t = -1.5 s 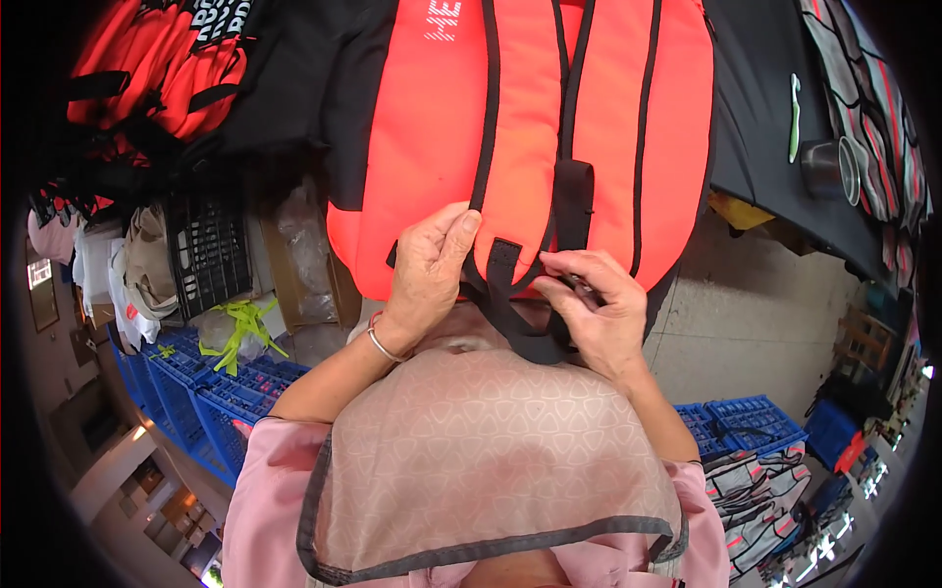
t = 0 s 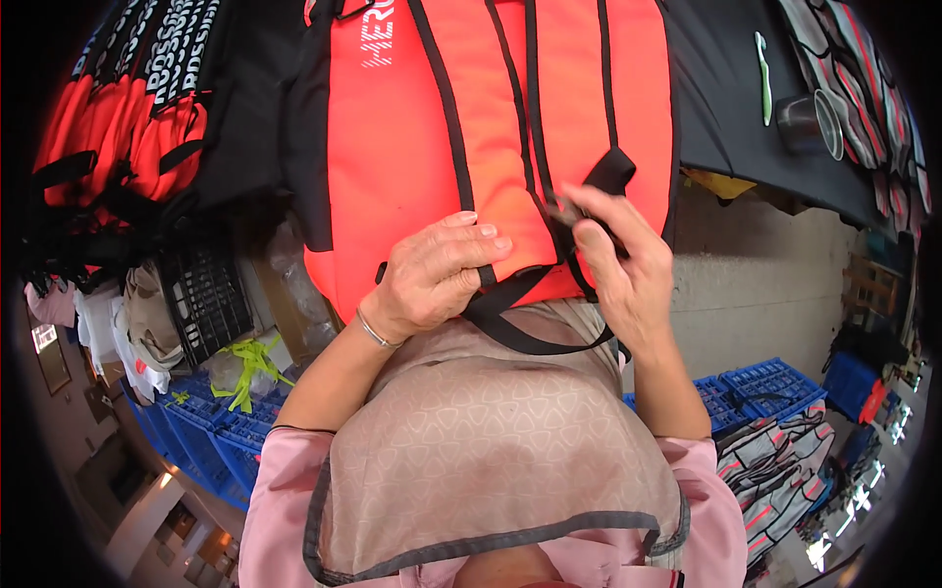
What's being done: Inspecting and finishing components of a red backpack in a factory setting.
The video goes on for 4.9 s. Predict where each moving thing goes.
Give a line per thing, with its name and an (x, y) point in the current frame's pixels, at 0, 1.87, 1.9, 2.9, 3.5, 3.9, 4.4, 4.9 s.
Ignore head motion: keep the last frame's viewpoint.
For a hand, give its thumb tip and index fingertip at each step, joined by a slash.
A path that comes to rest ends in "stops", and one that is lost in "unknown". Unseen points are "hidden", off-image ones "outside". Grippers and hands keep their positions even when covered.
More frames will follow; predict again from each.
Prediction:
thread snips: (571, 215) (573, 271) (572, 271) (584, 267) (578, 217) (565, 211) (612, 194) (569, 222)
left hand: (478, 263)/(476, 269) (487, 263)/(476, 275) (487, 263)/(479, 274) (497, 256)/(506, 251) (511, 244)/(513, 214) (512, 241)/(513, 211) stops
right hand: (562, 237)/(569, 199) (574, 287)/(594, 263) (574, 287)/(594, 264) (574, 281)/(591, 262) (568, 232)/(596, 212) (558, 225)/(584, 200) (575, 211)/(600, 183) (573, 208)/(569, 203)

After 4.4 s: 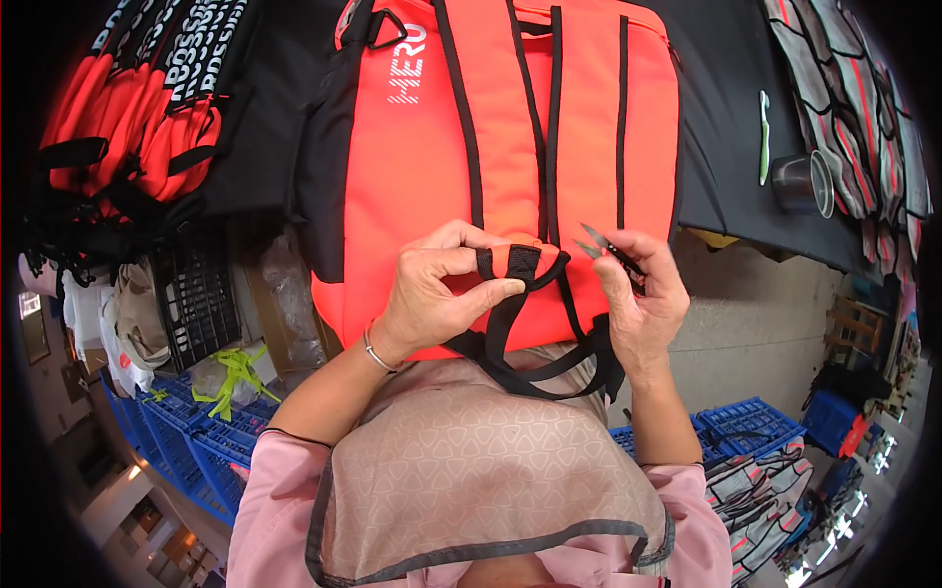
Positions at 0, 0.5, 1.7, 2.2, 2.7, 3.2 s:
red backpack: (503, 169) (502, 171) (510, 164) (497, 147) (493, 169) (489, 177)
thread snips: (612, 253) (570, 275) (740, 326) outside (596, 43) (614, 63)
left hand: (514, 288)/(518, 262) (511, 287)/(515, 256) (414, 357)/(376, 334) (535, 20)/outside (492, 128)/(477, 56) (557, 156)/(514, 69)
right hand: (576, 266)/(602, 241) (574, 262)/(571, 258) (703, 327)/(692, 322) outside (585, 40)/(589, 41) (597, 55)/(599, 48)

